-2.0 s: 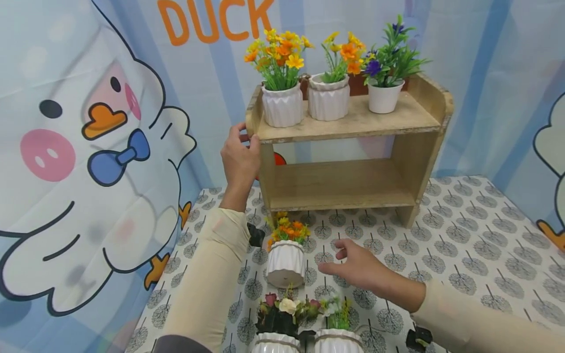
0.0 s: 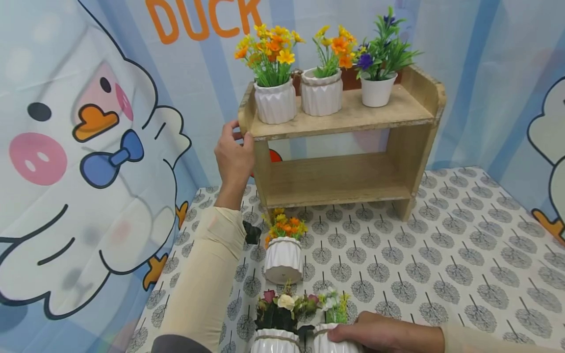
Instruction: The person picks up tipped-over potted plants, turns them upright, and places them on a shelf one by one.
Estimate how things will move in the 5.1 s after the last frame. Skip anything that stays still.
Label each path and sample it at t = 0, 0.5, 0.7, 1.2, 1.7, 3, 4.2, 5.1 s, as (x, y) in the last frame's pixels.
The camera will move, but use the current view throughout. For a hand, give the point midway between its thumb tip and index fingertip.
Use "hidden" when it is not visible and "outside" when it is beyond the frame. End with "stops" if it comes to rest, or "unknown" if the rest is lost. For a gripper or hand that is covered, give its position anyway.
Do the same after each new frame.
white ribbed pot with small white flowers: (335, 337) (334, 338) (336, 333) (337, 310) (344, 254) (362, 170) (367, 169) (367, 169)
right hand: (337, 331) (337, 330) (335, 322) (336, 287) (344, 239) (359, 164) (365, 161) (363, 167)

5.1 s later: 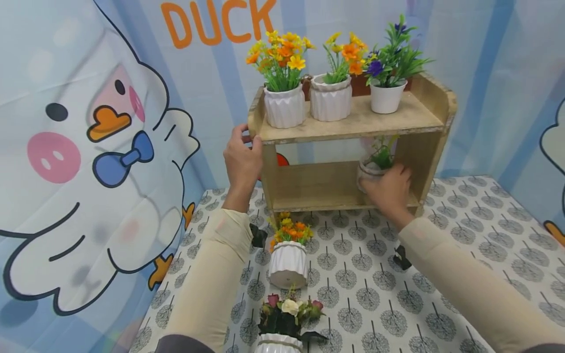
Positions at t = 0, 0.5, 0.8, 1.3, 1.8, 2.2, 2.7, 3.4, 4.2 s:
right hand: (370, 173) (357, 181) (342, 194) (320, 218) (305, 237) (296, 244) (285, 252) (285, 254) (293, 254)

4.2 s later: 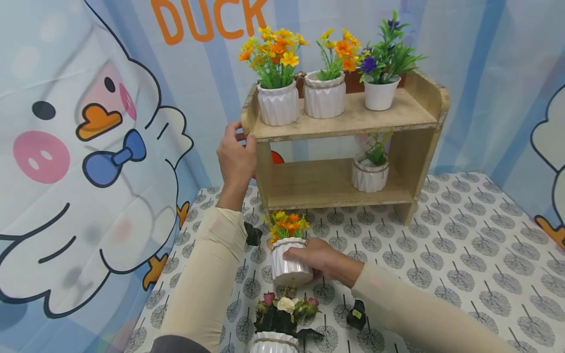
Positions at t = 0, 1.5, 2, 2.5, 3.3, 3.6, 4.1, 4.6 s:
white ribbed pot with orange and yellow flowers: (290, 254) (303, 211) (320, 188) (325, 179) (327, 174) stops
right hand: (289, 252) (305, 207) (319, 186) (323, 178) (326, 173) stops

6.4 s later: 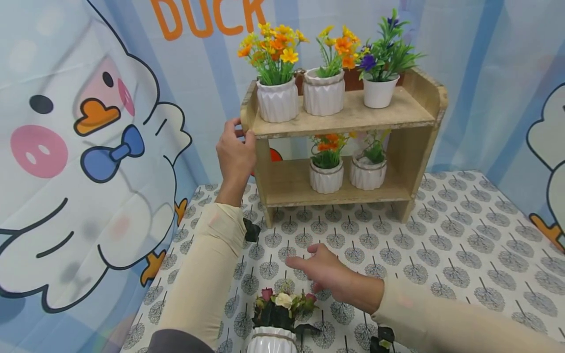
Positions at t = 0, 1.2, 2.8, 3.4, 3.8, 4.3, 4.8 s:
white ribbed pot with pink and cream roses: (273, 337) (273, 338) (273, 338) (274, 329) (274, 323) (283, 281) (288, 258)
right hand: (297, 248) (288, 326) (277, 341) unknown

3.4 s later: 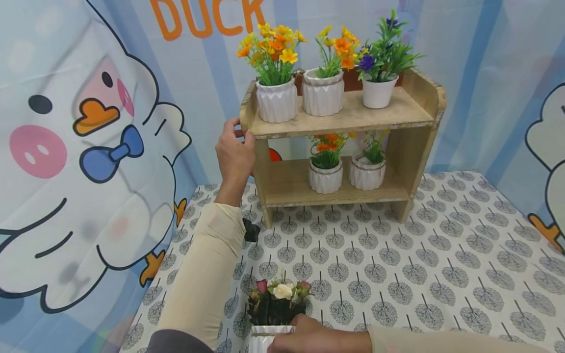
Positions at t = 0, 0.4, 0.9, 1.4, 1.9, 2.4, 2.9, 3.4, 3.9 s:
white ribbed pot with pink and cream roses: (273, 329) (273, 323) (282, 281) (287, 258) (289, 235) (285, 212) (286, 195) (286, 183) (286, 175)

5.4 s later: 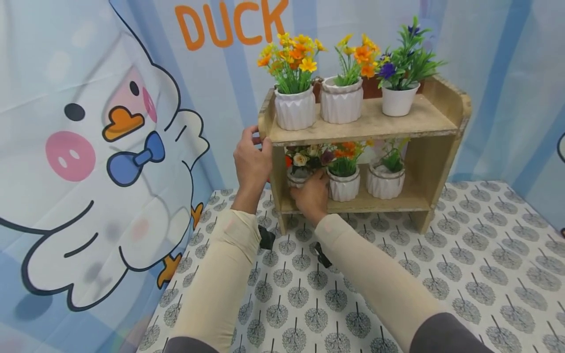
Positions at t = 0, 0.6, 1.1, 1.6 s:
left hand: (265, 135) (268, 144) (280, 175) (305, 210)
right hand: (306, 176) (306, 182) (314, 193) (343, 212)

